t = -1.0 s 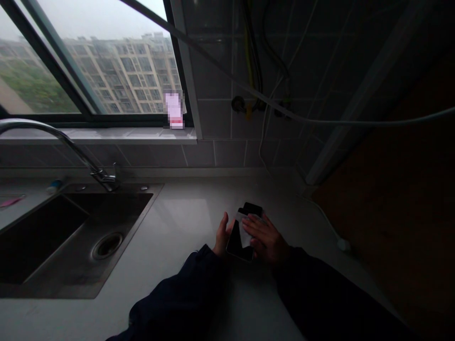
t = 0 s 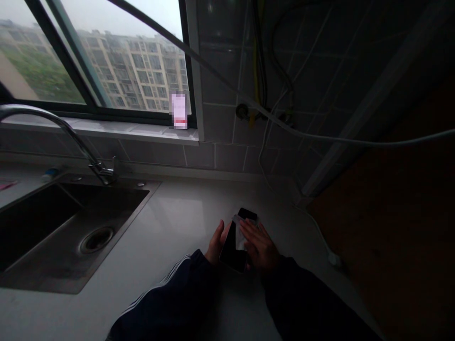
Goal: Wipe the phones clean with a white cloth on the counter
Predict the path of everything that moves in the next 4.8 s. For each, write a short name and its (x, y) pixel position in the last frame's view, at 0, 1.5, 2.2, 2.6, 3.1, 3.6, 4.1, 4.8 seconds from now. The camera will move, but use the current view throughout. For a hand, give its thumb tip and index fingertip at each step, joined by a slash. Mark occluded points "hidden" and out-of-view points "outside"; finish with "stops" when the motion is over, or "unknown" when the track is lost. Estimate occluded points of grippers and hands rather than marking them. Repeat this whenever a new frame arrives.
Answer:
white cloth: (242, 233) (242, 229) (240, 236) (242, 233) (234, 245) (235, 247) (239, 239) (244, 230)
right hand: (245, 243)/(237, 226) (242, 241)/(239, 221) (242, 246)/(234, 229) (243, 245)/(237, 226) (236, 263)/(228, 238) (233, 268)/(226, 241) (240, 249)/(232, 232) (245, 238)/(240, 222)

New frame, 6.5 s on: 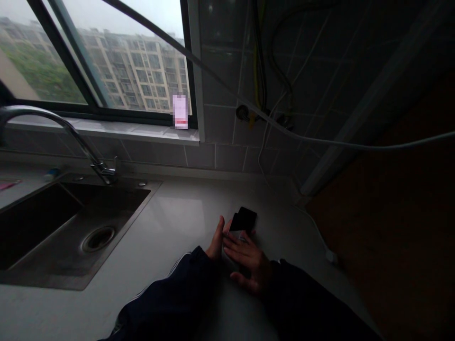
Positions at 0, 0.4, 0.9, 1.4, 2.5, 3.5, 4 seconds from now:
white cloth: (235, 244) (242, 230) (239, 246) (234, 244) (241, 230) (237, 229) (232, 238)
right hand: (231, 278)/(222, 250) (245, 240)/(237, 225) (245, 265)/(233, 245) (246, 275)/(231, 251) (244, 246)/(235, 232) (238, 253)/(234, 226) (239, 263)/(230, 243)

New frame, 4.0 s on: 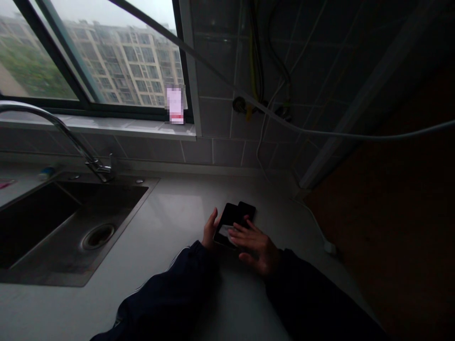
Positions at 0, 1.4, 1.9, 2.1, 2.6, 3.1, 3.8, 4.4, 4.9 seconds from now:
silver-edged smartphone: (228, 225) (228, 224) (235, 234) (236, 233) (230, 229) (224, 221) (228, 222) (229, 228) (232, 241)
white cloth: (230, 233) (227, 241) (236, 225) (238, 224) (241, 222) (229, 235) (226, 238) (226, 251) (238, 227)
left hand: (219, 208)/(238, 210) (210, 210)/(232, 208) (228, 219)/(245, 218) (230, 221)/(248, 219) (217, 208)/(236, 206) (208, 206)/(235, 207) (212, 208)/(236, 208) (213, 208)/(242, 212) (220, 210)/(246, 215)
right hand: (238, 256)/(229, 238) (220, 275)/(217, 239) (230, 252)/(235, 218) (233, 248)/(239, 216) (240, 239)/(243, 211) (232, 268)/(224, 237) (225, 267)/(219, 237) (225, 279)/(216, 246) (238, 241)/(232, 220)

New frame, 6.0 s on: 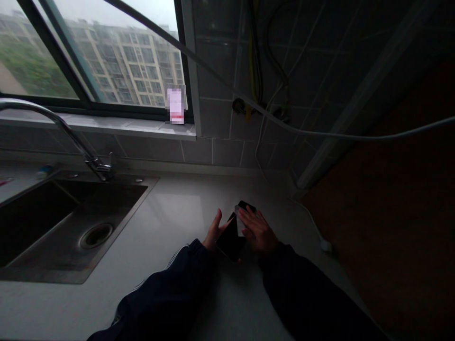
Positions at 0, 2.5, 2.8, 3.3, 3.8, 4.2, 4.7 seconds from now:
silver-edged smartphone: (232, 238) hidden (213, 211) stops
black smartphone: (246, 207) (246, 207) (246, 207) (246, 207) (246, 207) (241, 222) (240, 223)
white cloth: (242, 222) (254, 239) (254, 239) (254, 239) (254, 238) (262, 240) (265, 254)
right hand: (243, 230)/(238, 213) (253, 216)/(250, 224) (252, 217)/(249, 225) (253, 215)/(251, 224) (254, 213)/(254, 224) (256, 212)/(255, 221) (253, 214)/(250, 223)

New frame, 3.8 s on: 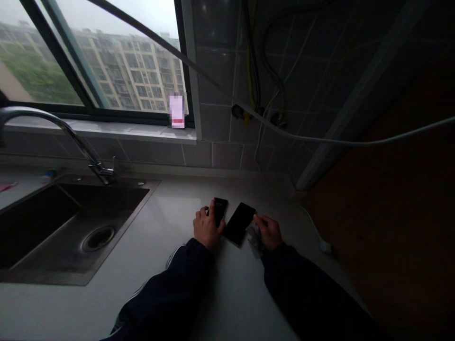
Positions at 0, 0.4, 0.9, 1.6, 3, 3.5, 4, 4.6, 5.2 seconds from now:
black smartphone: (240, 224) (241, 222) (240, 224) (242, 219) (237, 237) stops
white cloth: (255, 240) (262, 242) (265, 255) (261, 258) (241, 239) (242, 237) (244, 239) (249, 237) (246, 224)
left hand: (222, 219)/(214, 201) (246, 233)/(244, 216) (234, 219)/(238, 215) (231, 216)/(226, 207) (229, 218)/(232, 213) (225, 215)/(237, 216) (228, 216)/(242, 217) (230, 217)/(245, 219) (229, 215)/(244, 223)
right hand: (254, 215)/(254, 225) (255, 214)/(255, 223) (253, 216)/(250, 225) (246, 224)/(248, 231) (262, 221)/(247, 219) (251, 217)/(251, 220) (254, 219)/(256, 223) (258, 216)/(260, 217) (234, 236)/(236, 237)

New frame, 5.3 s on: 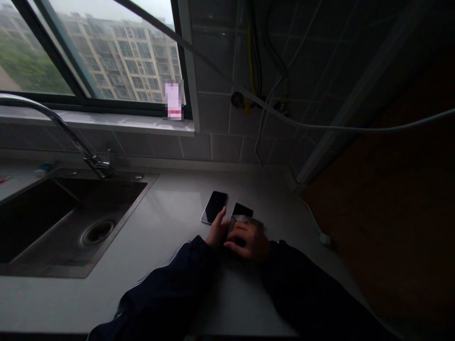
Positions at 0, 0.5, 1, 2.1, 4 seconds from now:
left hand: (227, 207)/(244, 215) (229, 209)/(245, 215) (224, 208)/(241, 207) stops
right hand: (225, 244)/(228, 242) (241, 223)/(236, 217) (235, 235)/(233, 211) (229, 248)/(227, 219) (234, 234)/(232, 213)

